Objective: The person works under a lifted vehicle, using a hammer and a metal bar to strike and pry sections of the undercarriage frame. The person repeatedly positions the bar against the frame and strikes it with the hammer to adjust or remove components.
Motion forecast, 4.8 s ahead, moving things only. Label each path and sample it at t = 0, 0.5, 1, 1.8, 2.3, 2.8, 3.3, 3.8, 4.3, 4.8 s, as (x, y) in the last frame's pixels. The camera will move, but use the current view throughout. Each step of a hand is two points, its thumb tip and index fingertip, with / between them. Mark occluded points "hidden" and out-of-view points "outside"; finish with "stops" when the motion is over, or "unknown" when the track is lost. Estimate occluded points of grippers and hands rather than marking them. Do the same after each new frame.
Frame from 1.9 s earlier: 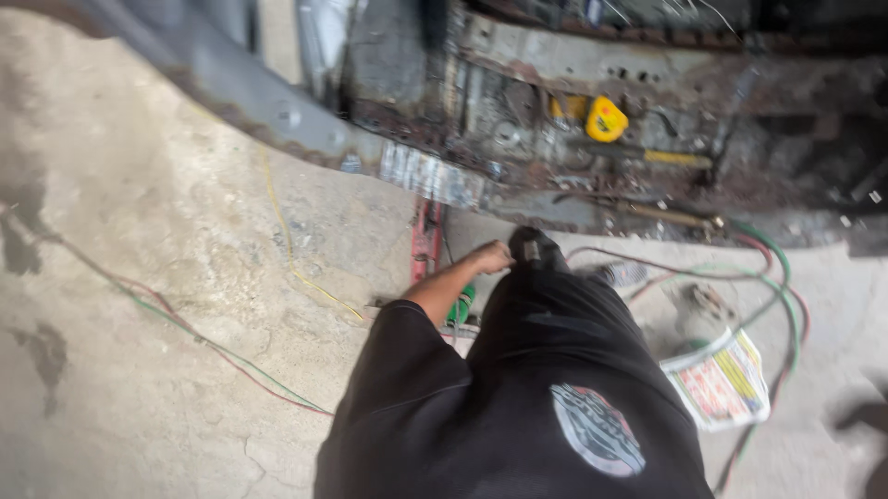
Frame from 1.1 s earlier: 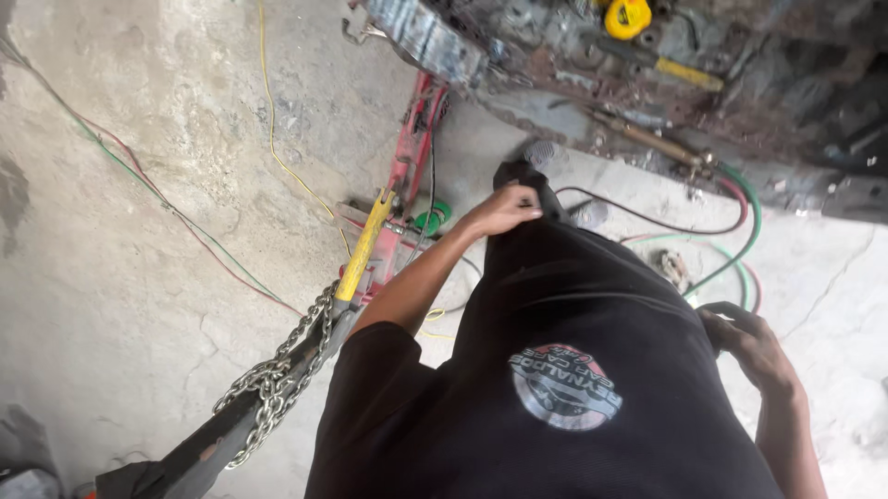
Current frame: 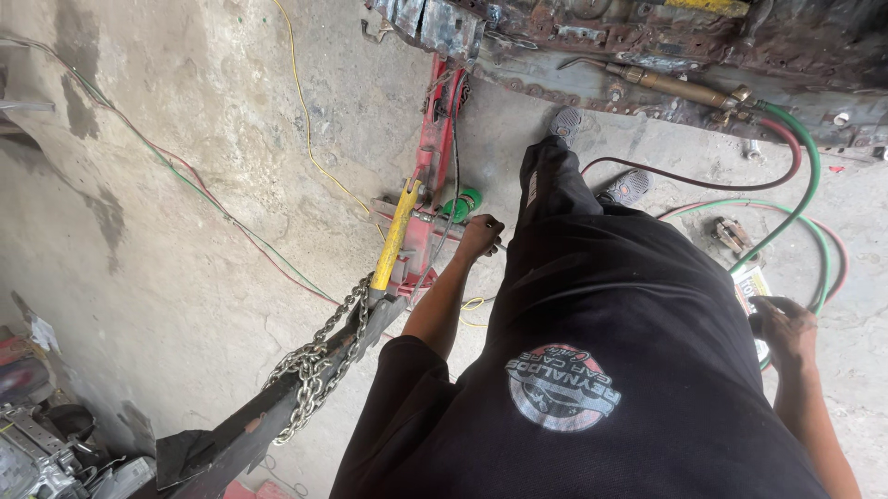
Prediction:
left hand: (507, 220)/(506, 227) (515, 201)/(515, 207) (470, 143)/(467, 127) (442, 61)/(442, 63) (434, 40)/(445, 55) (446, 61)/(452, 76) (443, 52)/(454, 72) (422, 25)/(434, 43) (440, 81)/(441, 103) (428, 30)/(438, 47)
right hand: (755, 295)/(756, 296) (740, 274)/(743, 273) (676, 264)/(673, 265) (642, 273)/(645, 269) (669, 267)/(673, 264) (643, 276)/(650, 274) (652, 271)/(657, 268) (650, 272)/(657, 268) (644, 271)/(648, 267) (646, 261)/(647, 257)

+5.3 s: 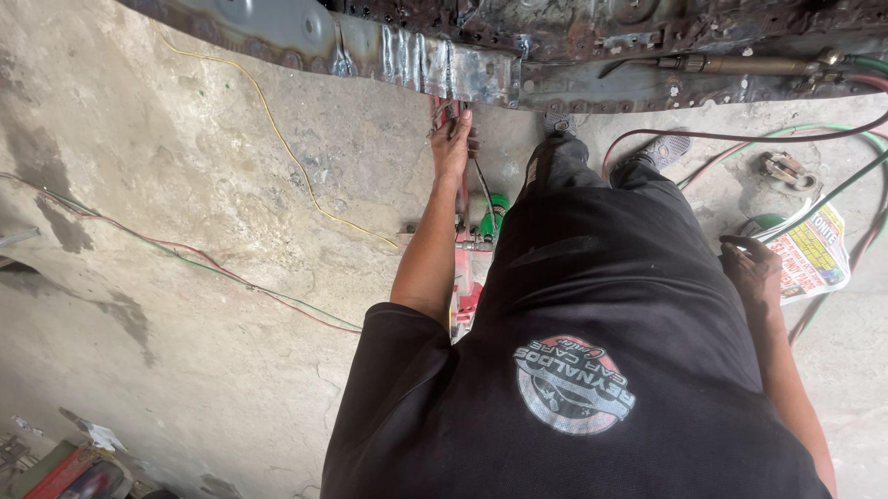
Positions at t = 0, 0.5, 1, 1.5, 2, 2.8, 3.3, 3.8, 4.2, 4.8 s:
left hand: (469, 100)/(474, 114) (466, 80)/(465, 80) (498, 143)/(499, 151) (510, 149)/(514, 155) (578, 191)/(580, 195) (597, 200)/(599, 203) (589, 202)/(591, 206) (600, 189)/(600, 192) (599, 191)/(600, 196) (616, 185)/(614, 192)
right hand: (726, 244)/(725, 238) (724, 237)/(717, 227) (728, 237)/(723, 230) (830, 183)/(813, 178) outside outside outside (881, 173)/(878, 154) (884, 164)/(881, 141) outside

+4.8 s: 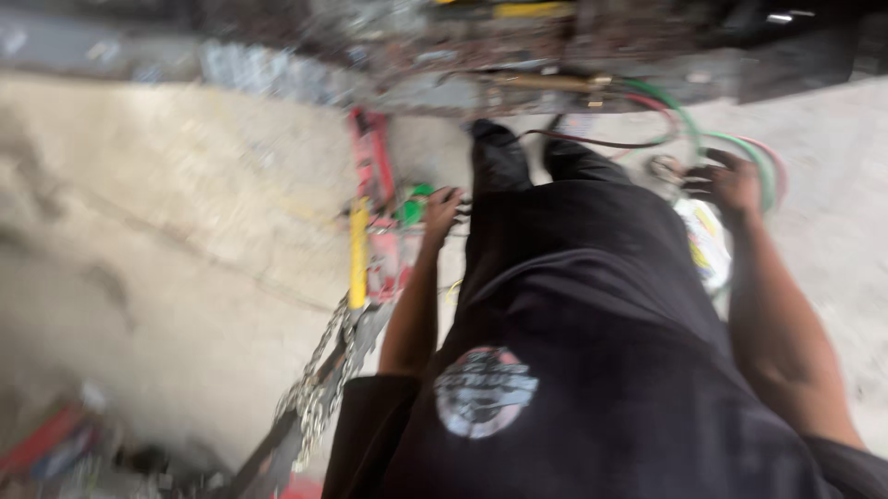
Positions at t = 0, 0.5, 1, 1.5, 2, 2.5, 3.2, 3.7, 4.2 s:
ball-peen hammer with steel handle: (755, 5) (755, 5) (755, 5) (755, 5) outside (745, 105) (677, 250) (709, 258) (705, 251)
left hand: (465, 181)/(470, 187) (466, 182)/(472, 187) (428, 177)/(435, 180) (412, 150)/(418, 153) (433, 69)/(433, 64) (388, 22)/(374, 11) outside unknown
right hand: (705, 161)/(699, 140) (706, 157)/(701, 137) (565, 81)/(584, 39) outside outside unknown

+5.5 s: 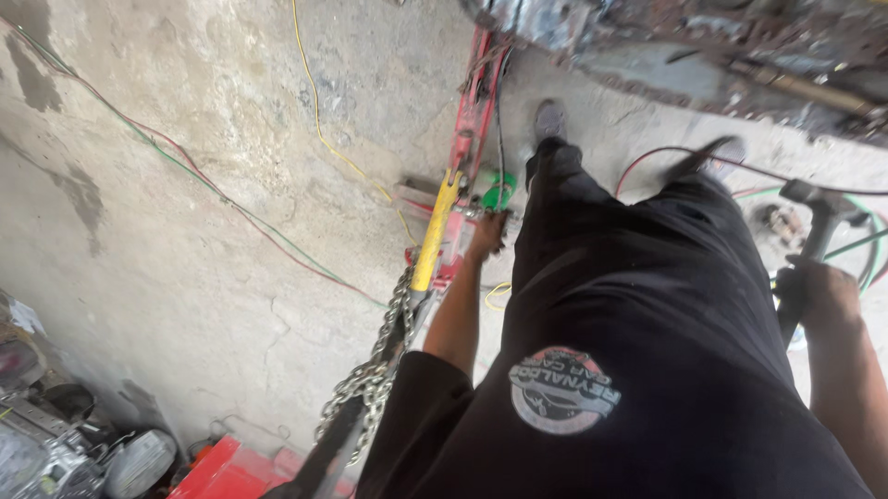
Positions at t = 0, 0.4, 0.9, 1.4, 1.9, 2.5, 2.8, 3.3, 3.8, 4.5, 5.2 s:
ball-peen hammer with steel handle: (809, 261) (732, 254) (698, 235) (696, 216) (700, 222) (658, 201) (669, 176) (663, 171) (607, 162) (442, 219) (386, 185)
small rectangular steel block: (495, 230) (405, 193) (446, 240) (487, 140) (517, 71) (428, 100) (423, 138) (404, 156) (376, 86) outside (366, 166)
left hand: (509, 203)/(512, 208) (430, 190)/(434, 197) (463, 218)/(458, 225) (499, 136)/(499, 147) (540, 67)/(536, 75) (431, 83)/(437, 102) (416, 121)/(431, 135) (406, 143)/(409, 143) (386, 89)/(392, 77) (351, 3)/outside (352, 162)/(388, 161)
right hand: (792, 254)/(785, 259) (723, 252)/(717, 255) (688, 225)/(686, 230) (682, 212)/(692, 210) (686, 216)/(689, 219) (646, 201)/(651, 206) (660, 167)/(652, 173) (656, 157)/(650, 161) (602, 148)/(605, 144) (442, 211)/(465, 209) (390, 175)/(400, 167)

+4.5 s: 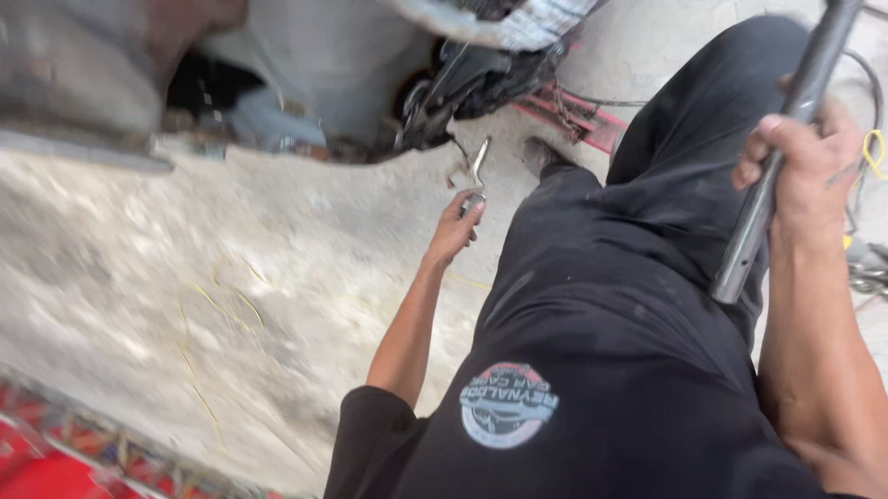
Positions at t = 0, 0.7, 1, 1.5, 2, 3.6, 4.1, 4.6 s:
ball-peen hammer with steel handle: (787, 132) (678, 218) (666, 231) (687, 212) (629, 270) (572, 324) (570, 322) (572, 316)
small rectangular steel block: (470, 205) (649, 227) (643, 237) (697, 20) hidden outside stops
left hand: (483, 202)/(480, 192) (635, 246)/(650, 205) (641, 262)/(662, 217) (681, 38)/outside outside outside outside outside
right hand: (775, 126)/(782, 97) (669, 207)/(659, 197) (652, 220)/(650, 205) (673, 205)/(675, 192) (608, 269)/(611, 271) (557, 318)/(560, 319) (553, 316)/(555, 319) (561, 308)/(566, 307)

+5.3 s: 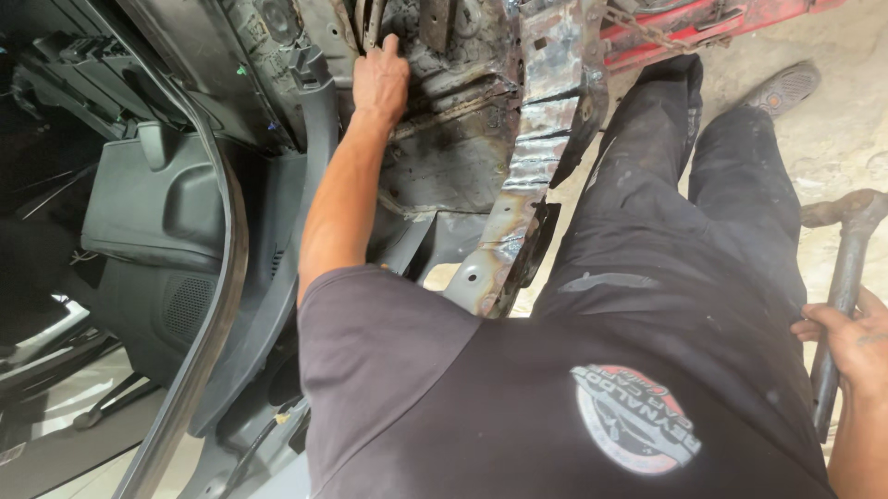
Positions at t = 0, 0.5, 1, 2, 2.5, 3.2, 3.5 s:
ball-peen hammer with steel handle: (839, 308) (857, 288) (867, 225) (786, 205) (731, 237) (713, 229) (724, 210)
wooden-handled wire brush: hidden hidden hidden (803, 201) (657, 147) (604, 77) (593, 77)
right hand: (810, 308)/(826, 293) (826, 288)/(841, 268) (844, 246)/(838, 204) (777, 210)/(778, 162) (716, 248)/(722, 230) (706, 241)/(706, 210) (721, 214)/(717, 190)

